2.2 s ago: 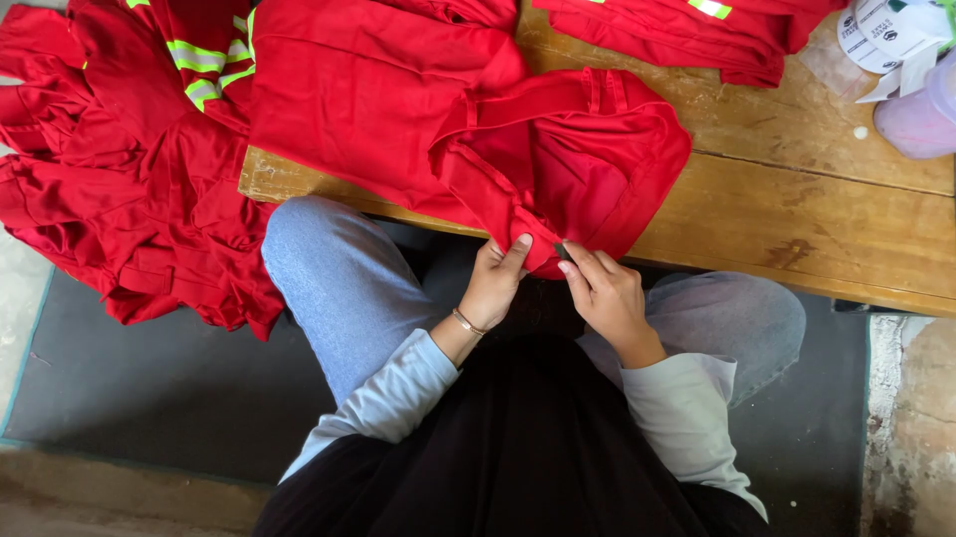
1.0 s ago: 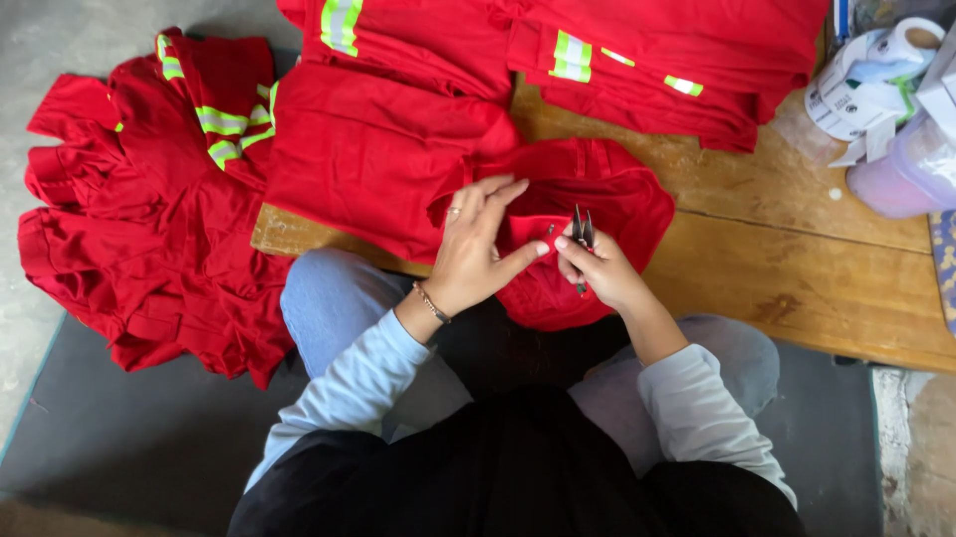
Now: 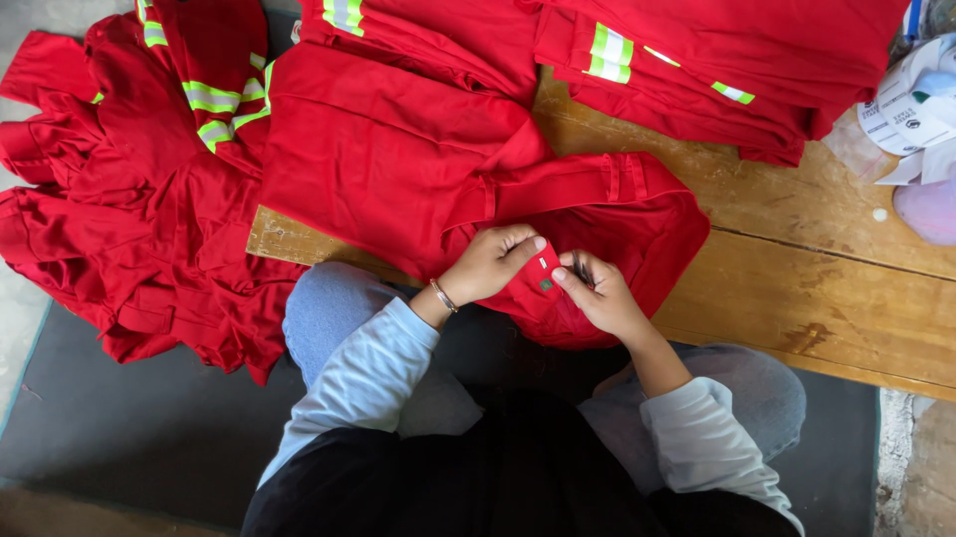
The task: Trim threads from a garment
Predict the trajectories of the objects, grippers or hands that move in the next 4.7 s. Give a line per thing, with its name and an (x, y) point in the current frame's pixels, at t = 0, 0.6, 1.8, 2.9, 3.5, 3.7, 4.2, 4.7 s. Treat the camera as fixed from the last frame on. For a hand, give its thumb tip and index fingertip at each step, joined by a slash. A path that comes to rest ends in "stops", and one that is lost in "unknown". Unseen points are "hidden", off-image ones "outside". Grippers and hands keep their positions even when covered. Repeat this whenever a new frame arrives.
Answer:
red work trousers: (471, 179) (483, 183) (471, 165) (474, 174) (471, 163) (479, 172) (490, 126) (489, 113)
red and green thread snips: (584, 273) (768, 241) (821, 277) stops
left hand: (542, 240)/(542, 256) (526, 229)/(524, 234) (465, 262)/(460, 245) (467, 274)/(468, 276) (494, 191)/(491, 190) (507, 140)/(504, 137) (532, 14)/outside outside
right hand: (552, 270)/(551, 269) (759, 250)/(773, 242) (649, 207)/(647, 204) (573, 329)/(563, 315) (573, 298)/(547, 290) (584, 293)/(570, 274) (639, 220)/(640, 239) (671, 190)/(666, 218)

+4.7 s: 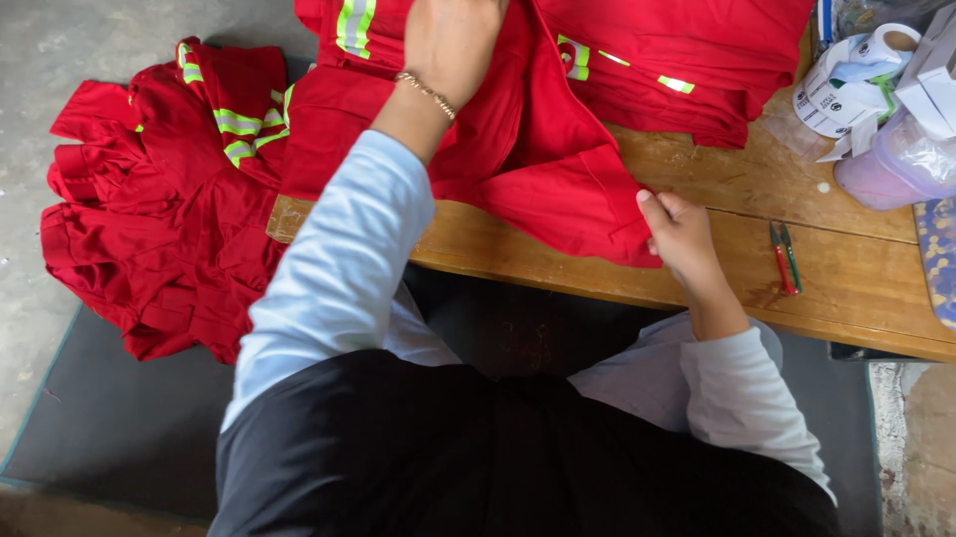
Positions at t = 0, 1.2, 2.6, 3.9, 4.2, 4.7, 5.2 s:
red work trousers: (478, 134) (462, 157) (464, 147) (458, 152) (453, 153) (446, 156) (449, 180)
left hand: (483, 23)/(499, 9) (518, 368)/(510, 367) (563, 227)/(566, 207) (504, 176)/(510, 153) (428, 227)/(414, 192) (446, 219)/(440, 205) (437, 188)/(424, 193)
right hand: (644, 197)/(642, 222) (614, 209)/(616, 233) (604, 246)/(605, 239) (610, 207)/(611, 224) (603, 202)/(614, 225) (620, 222)/(630, 210) (643, 248)/(643, 206)

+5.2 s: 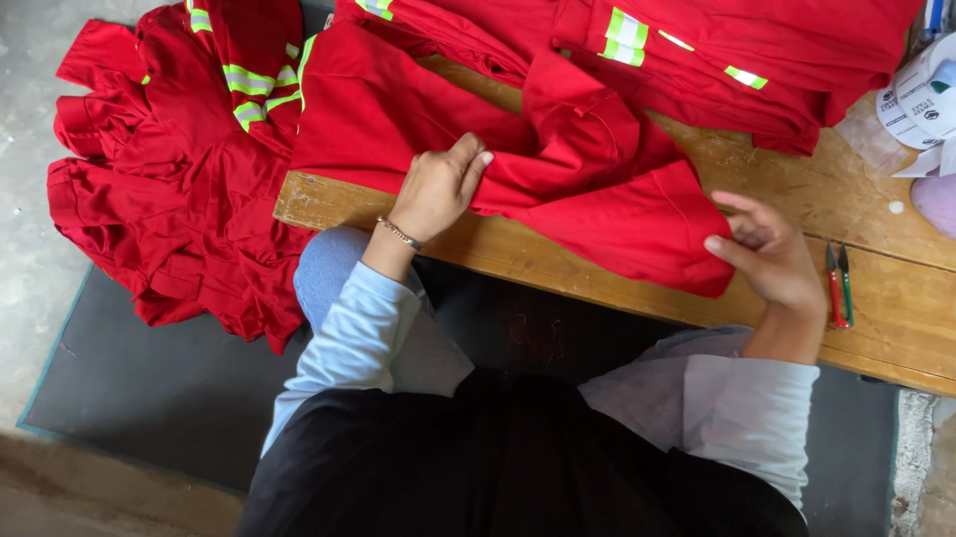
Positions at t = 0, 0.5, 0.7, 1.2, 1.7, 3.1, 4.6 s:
red work trousers: (500, 149) (511, 164) (515, 158) (510, 165) (501, 168) (492, 175) (490, 186)
red and green thread snips: (839, 285) (839, 285) (839, 285) (849, 273) hidden (550, 279) (570, 255)
left hand: (488, 158)/(472, 162) (554, 139)/(540, 139) (520, 158)/(520, 149) (518, 216)/(530, 191) (535, 215)/(539, 212) (523, 221)/(520, 221) (528, 256)/(526, 237)
right hand: (709, 241)/(714, 194) (655, 293)/(641, 275) (670, 269)/(664, 251) (839, 284)/(844, 267) (835, 280)/(846, 277) (552, 290)/(547, 257) (565, 267)/(568, 229)

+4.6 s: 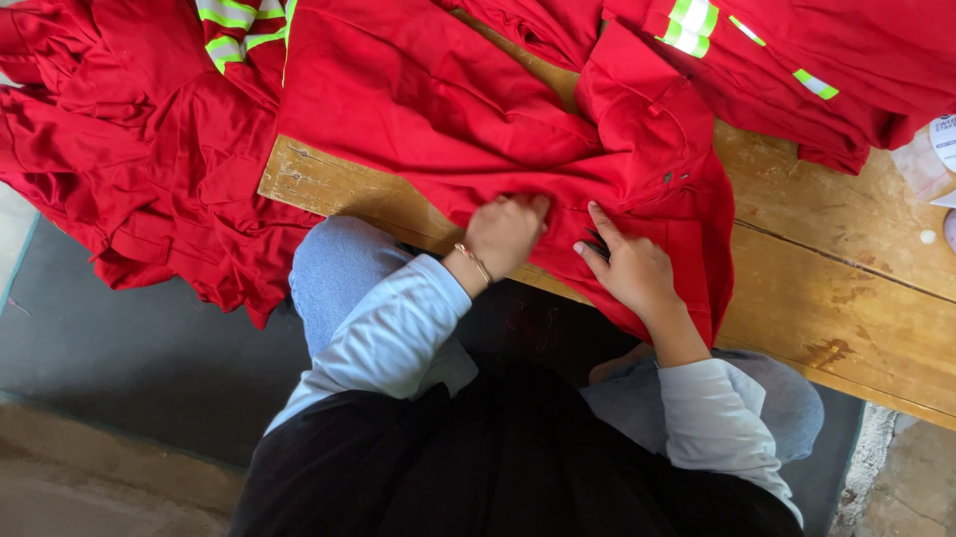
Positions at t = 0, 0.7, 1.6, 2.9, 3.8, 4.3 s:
red and green thread snips: (599, 243) (600, 288) (724, 237) (763, 235) (724, 216) (696, 184)
left hand: (542, 232)/(542, 211) (553, 257)/(566, 232) (536, 183)/(532, 166) (537, 161)/(511, 173) (536, 218)/(530, 214) (531, 217)/(525, 210)
right hand: (584, 250)/(590, 207) (598, 297)/(596, 282) (700, 246)/(713, 234) (723, 229)/(730, 221) (681, 211)/(689, 208) (659, 190)/(672, 190)

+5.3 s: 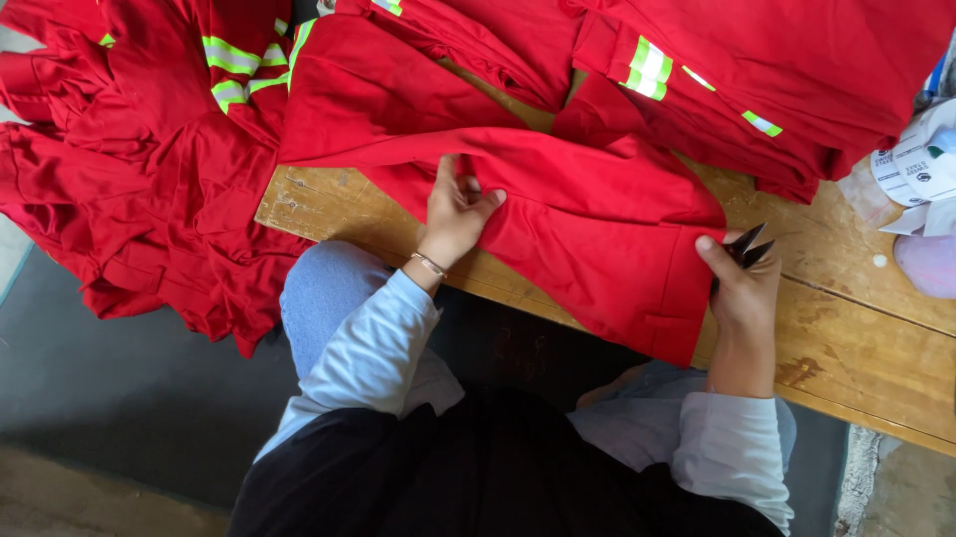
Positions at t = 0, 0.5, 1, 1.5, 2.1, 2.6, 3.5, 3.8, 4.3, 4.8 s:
red work trousers: (508, 167) (503, 175) (508, 174) (510, 178) (512, 182) (518, 177) stops
red and green thread snips: (744, 251) (753, 265) (733, 269) (716, 263) (680, 283) (685, 295) (658, 317) (651, 316) (644, 322) (649, 305)
left hand: (502, 191)/(471, 161) (491, 186)/(459, 150) (482, 182)/(452, 148) (478, 186)/(448, 151) (481, 190)/(468, 167) (618, 272)/(626, 275) (601, 272)/(606, 276) (596, 273)/(599, 273) (586, 283)/(594, 280) (586, 287)/(595, 285)
right hand: (705, 241)/(720, 238) (704, 250)/(721, 247) (687, 256)/(704, 253) (686, 245)/(694, 247) (642, 263)/(645, 258) (649, 281)/(645, 265) (628, 285)/(623, 285) (620, 284)/(619, 282) (614, 295)/(612, 288) (608, 299)/(615, 298)

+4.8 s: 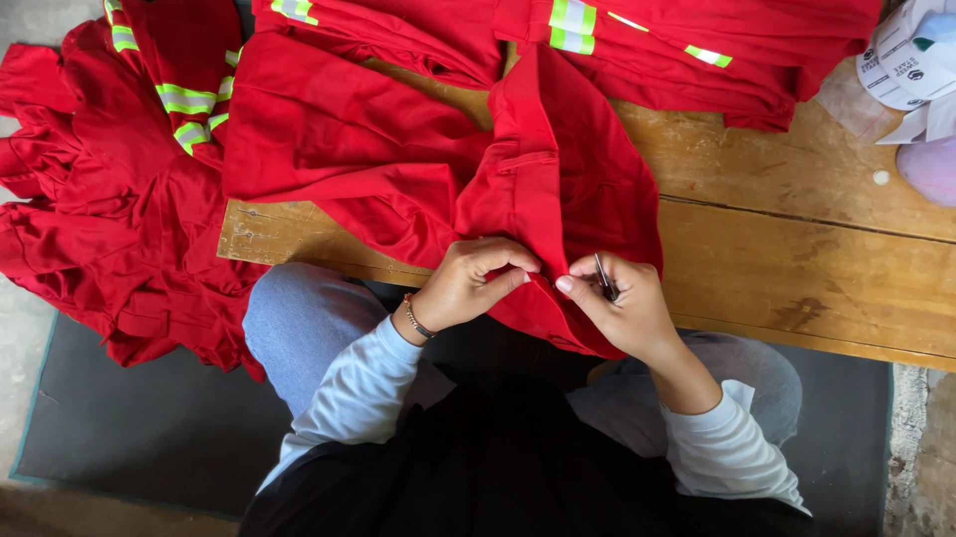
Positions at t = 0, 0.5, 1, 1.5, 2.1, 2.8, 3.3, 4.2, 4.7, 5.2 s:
red work trousers: (448, 172) (450, 171) (452, 172) (454, 172) (451, 170) (442, 158) (437, 159) (473, 140) (475, 153) (475, 158)
red and green thread snips: (605, 280) (594, 290) (601, 279) (599, 282) (607, 272) (581, 292) (608, 254) (627, 290) (629, 311) (636, 201)
left hand: (532, 273)/(540, 270) (530, 275)/(534, 271) (531, 280)/(535, 274) (532, 279)/(533, 272) (554, 274)/(558, 248) (535, 248)/(528, 255) (528, 233)/(518, 220) (603, 144)/(558, 59) (563, 115)/(550, 100) (500, 241)/(491, 220)
right hand: (562, 281)/(569, 279) (552, 277)/(560, 277) (556, 286)/(565, 280) (557, 285)/(566, 282) (565, 266)/(571, 262) (574, 261)/(565, 261) (580, 256)/(599, 258) (590, 291)/(625, 232) (595, 326)/(587, 301) (612, 195)/(615, 208)

